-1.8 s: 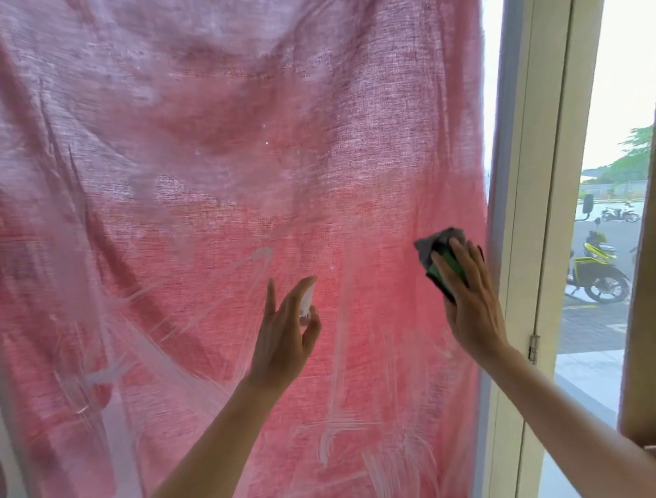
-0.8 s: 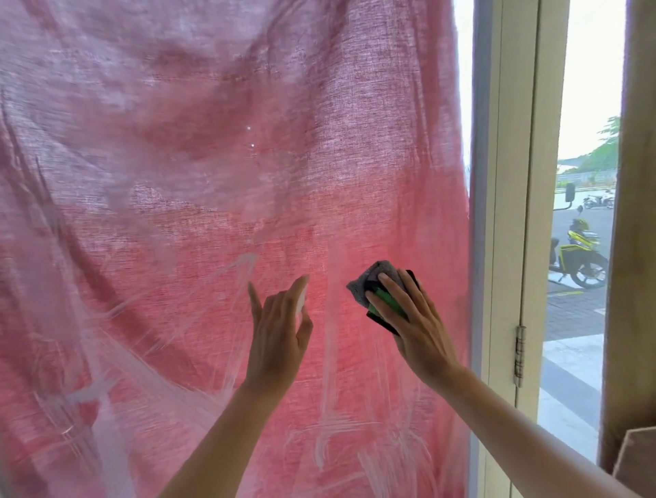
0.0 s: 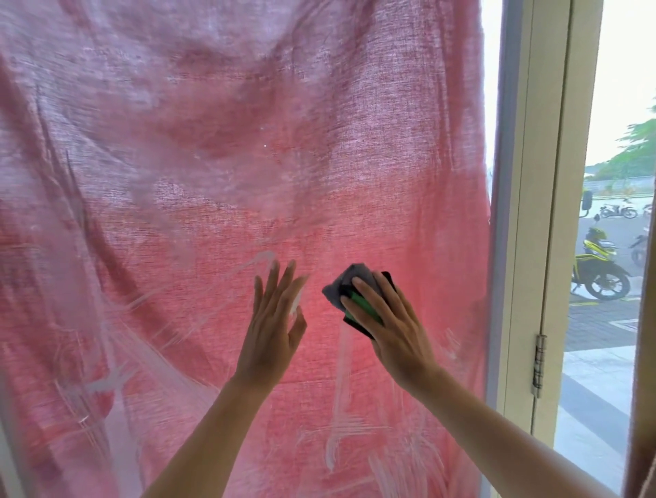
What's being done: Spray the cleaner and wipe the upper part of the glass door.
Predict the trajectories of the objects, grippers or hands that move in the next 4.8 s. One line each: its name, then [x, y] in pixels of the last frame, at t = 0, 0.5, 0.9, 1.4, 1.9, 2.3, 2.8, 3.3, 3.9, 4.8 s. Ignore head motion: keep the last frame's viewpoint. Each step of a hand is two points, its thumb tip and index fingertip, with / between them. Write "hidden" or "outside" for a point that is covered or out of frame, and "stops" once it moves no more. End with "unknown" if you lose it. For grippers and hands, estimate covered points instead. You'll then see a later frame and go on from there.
small clear spray bottle: [294, 307] [294, 308] [297, 307] [305, 321] [315, 322] [338, 330] [337, 331] [314, 333] [275, 327] [247, 310]
gray and green cleaning cloth: [356, 296] [400, 232] [352, 254] [418, 312] [459, 226] [456, 326] [451, 324] [382, 262] [374, 278] [293, 302]
left hand: [301, 309]/[305, 271] [301, 312]/[304, 274] [304, 309]/[305, 274] [314, 325]/[316, 288] [320, 326]/[325, 288] [340, 331]/[347, 297] [339, 335]/[348, 300] [319, 337]/[322, 301] [285, 330]/[280, 294] [261, 314]/[253, 275]
right hand: [368, 313]/[349, 291] [402, 256]/[393, 223] [359, 278]/[345, 250] [423, 337]/[410, 305] [460, 254]/[456, 217] [455, 357]/[449, 316] [459, 352]/[447, 315] [389, 285]/[375, 257] [385, 299]/[364, 270] [299, 322]/[282, 303]

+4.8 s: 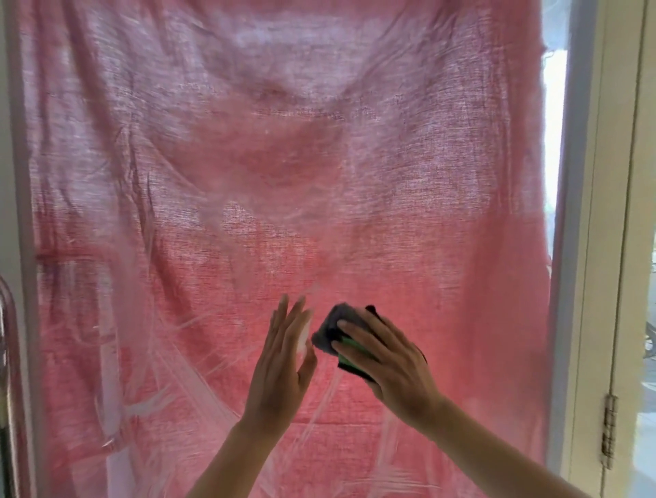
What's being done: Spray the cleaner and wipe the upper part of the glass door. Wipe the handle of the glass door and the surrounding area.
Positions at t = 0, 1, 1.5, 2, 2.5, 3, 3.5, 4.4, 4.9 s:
small clear spray bottle: [302, 341] [239, 220] [213, 285] [211, 293] [214, 299] [197, 298] [189, 296] [178, 283] [142, 285]
gray and green cleaning cloth: [346, 336] [418, 246] [409, 196] [301, 194] [293, 342] [324, 164] [250, 242] [269, 171] [226, 183]
left hand: [314, 346]/[312, 305] [254, 225]/[246, 190] [231, 288]/[218, 248] [229, 299]/[217, 260] [230, 307]/[220, 266] [211, 308]/[203, 266] [203, 303]/[195, 264] [190, 293]/[185, 255] [158, 295]/[150, 253]
right hand: [351, 358]/[336, 336] [421, 269]/[412, 238] [408, 223]/[403, 186] [307, 220]/[295, 192] [302, 362]/[278, 340] [327, 197]/[317, 155] [258, 268]/[243, 238] [276, 203]/[263, 164] [233, 214]/[221, 180]

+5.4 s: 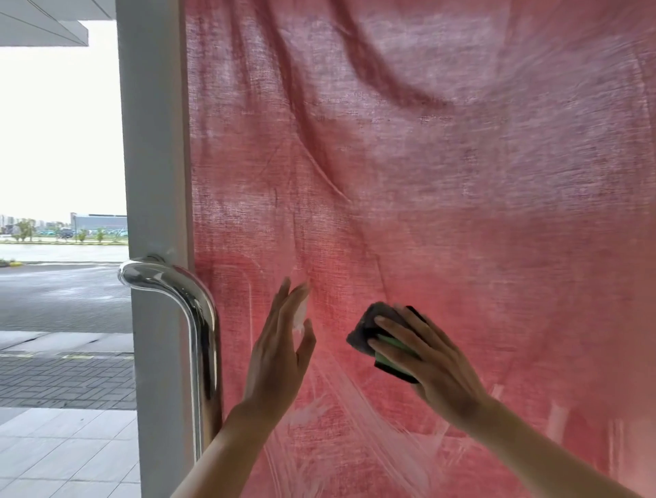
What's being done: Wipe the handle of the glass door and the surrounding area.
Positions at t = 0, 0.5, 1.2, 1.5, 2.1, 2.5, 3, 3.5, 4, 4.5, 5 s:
small clear spray bottle: [300, 316] [283, 311] [218, 256] [207, 260] [212, 258] [188, 255] [139, 248] [140, 248] [144, 249] [153, 257] [122, 348]
gray and green cleaning cloth: [383, 337] [363, 179] [355, 272] [329, 186] [315, 298] [323, 233] [270, 224] [301, 272] [213, 202] [269, 325] [270, 237]
left hand: [312, 323]/[309, 283] [296, 315]/[292, 274] [239, 263]/[226, 210] [228, 263]/[221, 211] [229, 264]/[226, 214] [216, 261]/[206, 208] [163, 252]/[154, 206] [165, 252]/[156, 207] [168, 254]/[159, 207] [177, 266]/[168, 214] [149, 341]/[131, 302]
right hand: [400, 359]/[372, 331] [363, 210]/[355, 175] [363, 304]/[345, 265] [332, 220]/[321, 181] [333, 319]/[304, 295] [330, 265]/[314, 227] [279, 256]/[260, 219] [313, 301]/[290, 265] [222, 229]/[203, 201] [282, 340]/[253, 326] [280, 268]/[261, 232]

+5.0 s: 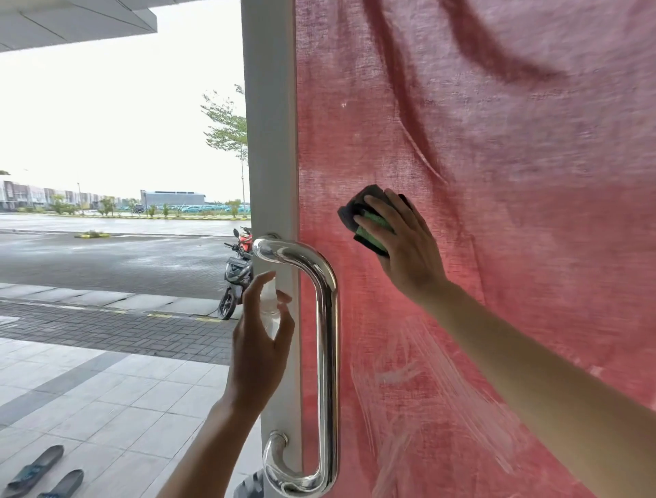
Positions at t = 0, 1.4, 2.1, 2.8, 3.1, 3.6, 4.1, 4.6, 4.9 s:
small clear spray bottle: [270, 309] [308, 314] [300, 322] [305, 336] [306, 337] [309, 342] [305, 352] [313, 375] [387, 375]
gray and green cleaning cloth: [371, 218] [364, 318] [351, 229] [385, 340] [384, 243] [366, 335] [424, 299] [425, 338] [469, 342]
left hand: [286, 305]/[275, 273] [319, 314]/[316, 278] [311, 320]/[305, 286] [313, 339]/[313, 306] [316, 338]/[315, 306] [318, 345]/[316, 307] [316, 357]/[305, 317] [331, 365]/[311, 335] [399, 375]/[391, 338]
right hand: [378, 246]/[364, 213] [370, 334]/[349, 318] [364, 254]/[347, 224] [402, 355]/[374, 338] [396, 272]/[377, 240] [370, 353]/[348, 336] [441, 322]/[414, 294] [437, 357]/[413, 335] [490, 371]/[459, 341]

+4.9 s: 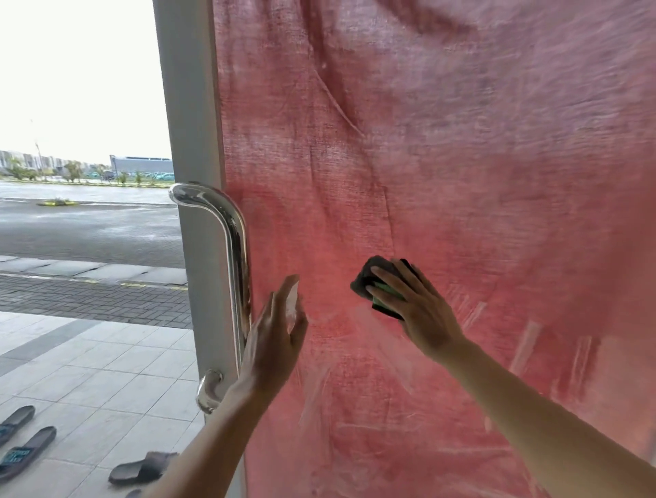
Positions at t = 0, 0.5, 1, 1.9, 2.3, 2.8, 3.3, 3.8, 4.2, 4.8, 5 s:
small clear spray bottle: [291, 306] [305, 296] [319, 294] [370, 322] [374, 329] [405, 328] [418, 338] [423, 352] [451, 350] [466, 356] [474, 360]
gray and green cleaning cloth: [381, 284] [357, 271] [439, 266] [462, 254] [428, 349] [491, 266] [461, 321] [499, 326] [529, 290] [522, 370] [571, 326]
left hand: [304, 307]/[295, 274] [312, 298]/[311, 269] [328, 301]/[327, 270] [379, 326]/[378, 295] [385, 335]/[383, 304] [408, 334]/[410, 303] [421, 340]/[423, 311] [421, 354]/[428, 325] [454, 357]/[458, 326] [467, 366]/[472, 334] [476, 370]/[482, 338]
right hand: [399, 309]/[371, 282] [367, 291]/[349, 266] [446, 292]/[433, 257] [461, 278]/[456, 245] [443, 368]/[419, 342] [498, 291]/[483, 260] [475, 334]/[454, 315] [512, 346]/[495, 318] [536, 308]/[523, 283] [543, 385]/[516, 362] [581, 343]/[562, 319]

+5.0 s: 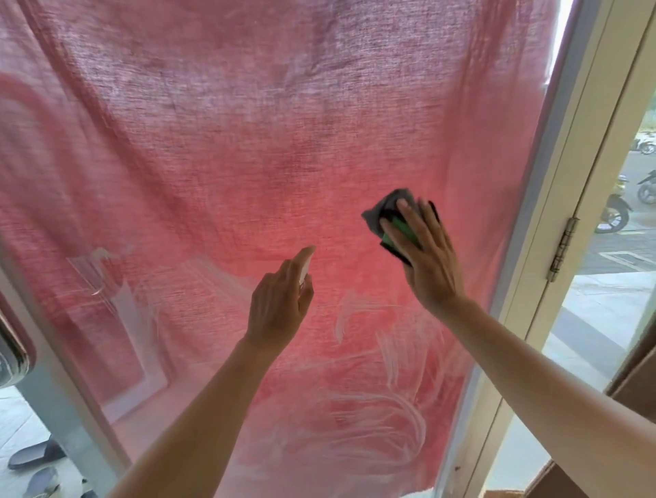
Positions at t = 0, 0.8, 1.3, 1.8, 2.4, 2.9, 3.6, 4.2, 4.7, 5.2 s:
small clear spray bottle: [304, 273] [322, 275] [344, 272] [358, 280] [361, 277] [358, 286] [366, 303] [376, 301] [374, 306] [376, 313]
gray and green cleaning cloth: [397, 222] [363, 291] [454, 147] [418, 289] [465, 231] [451, 253] [422, 321] [471, 250] [425, 318] [472, 251]
left hand: [310, 284]/[309, 247] [329, 282]/[330, 249] [347, 281]/[352, 245] [360, 290]/[365, 254] [362, 287]/[365, 254] [361, 293]/[365, 264] [366, 310]/[373, 284] [376, 306]/[385, 284] [377, 312]/[384, 289] [377, 318]/[385, 295]
right hand: [406, 238]/[389, 216] [379, 301]/[355, 285] [458, 178]/[452, 140] [443, 313]/[411, 281] [470, 264]/[460, 222] [453, 279]/[444, 246] [427, 337]/[419, 321] [468, 273]/[467, 245] [421, 332]/[420, 321] [479, 271]/[473, 248]

